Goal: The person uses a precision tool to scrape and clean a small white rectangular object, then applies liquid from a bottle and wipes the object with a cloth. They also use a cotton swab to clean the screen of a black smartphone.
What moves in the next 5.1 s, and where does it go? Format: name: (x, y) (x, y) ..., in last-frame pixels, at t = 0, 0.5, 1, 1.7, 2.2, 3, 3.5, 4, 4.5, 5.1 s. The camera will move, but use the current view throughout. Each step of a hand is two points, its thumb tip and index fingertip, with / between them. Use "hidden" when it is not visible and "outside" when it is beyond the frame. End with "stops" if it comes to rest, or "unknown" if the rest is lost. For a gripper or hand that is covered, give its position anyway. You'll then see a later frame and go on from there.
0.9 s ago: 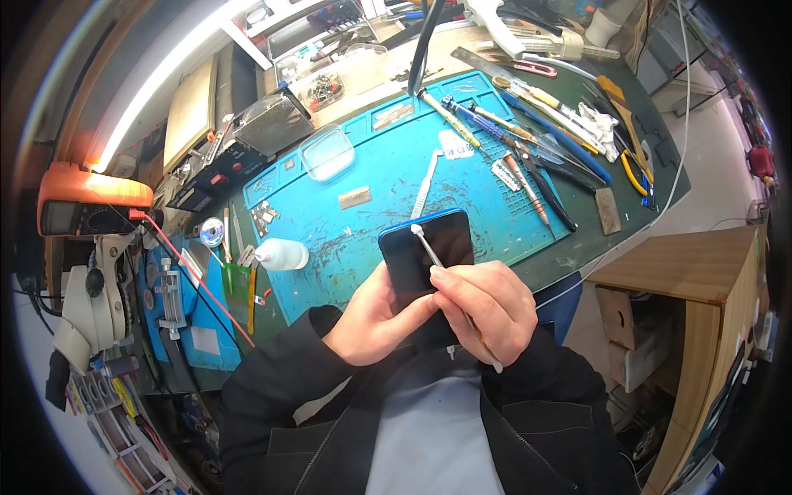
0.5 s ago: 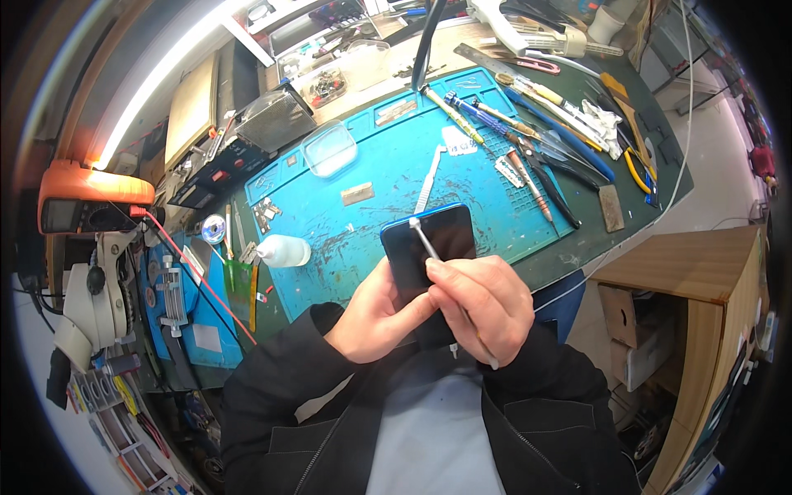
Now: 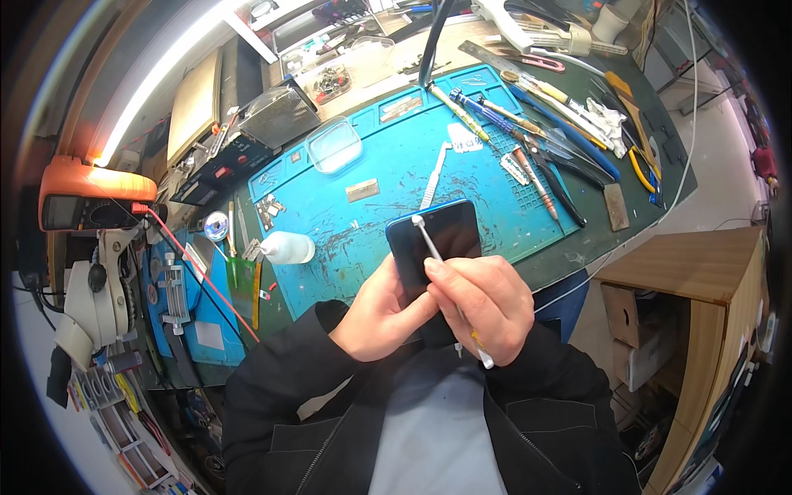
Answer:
metal tweezers with yellow band: (454, 293) (460, 284) (458, 287) (463, 289) (486, 299) (499, 281) (511, 279) (509, 272) (489, 274) (489, 276)
small white cotton wad: (417, 220) (423, 216) (425, 214) (426, 216) (439, 233) (444, 222) (456, 220) (455, 208) (431, 210) (433, 212)
right hand: (436, 280)/(437, 257) (455, 284)/(440, 253) (452, 288)/(435, 259) (454, 281)/(439, 259) (464, 288)/(459, 274) (470, 275)/(472, 250) (480, 272)/(483, 250) (475, 264)/(480, 242) (456, 265)/(459, 242) (456, 268)/(457, 246)

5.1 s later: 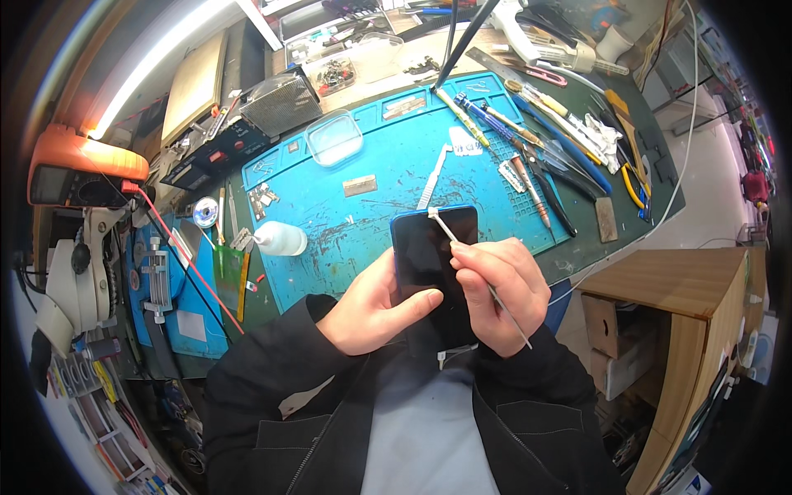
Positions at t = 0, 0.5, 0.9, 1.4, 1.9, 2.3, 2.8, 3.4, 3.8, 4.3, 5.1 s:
black smartphone with blue frame: (437, 278) (440, 279) (440, 279) (440, 278) (437, 278) (434, 279) (435, 282) (439, 283) (440, 285) (429, 260) (463, 229)
metal tweezers with yellow band: (484, 278) (496, 271) (497, 268) (497, 270) (522, 264) (538, 277) (484, 279) (475, 268) (474, 282) (537, 227) (530, 268)
small white cotton wad: (433, 212) (430, 216) (428, 216) (427, 217) (460, 210) (490, 212) (427, 217) (412, 214) (405, 238) (480, 205) (482, 246)
right hand: (451, 268)/(455, 247) (461, 263)/(464, 243) (465, 259)/(464, 240) (467, 259)/(464, 243) (497, 250)/(492, 235) (517, 266)/(515, 250) (450, 270)/(452, 247) (445, 268)/(445, 240) (442, 285)/(436, 261) (553, 212)/(516, 210) (535, 249)/(512, 251)

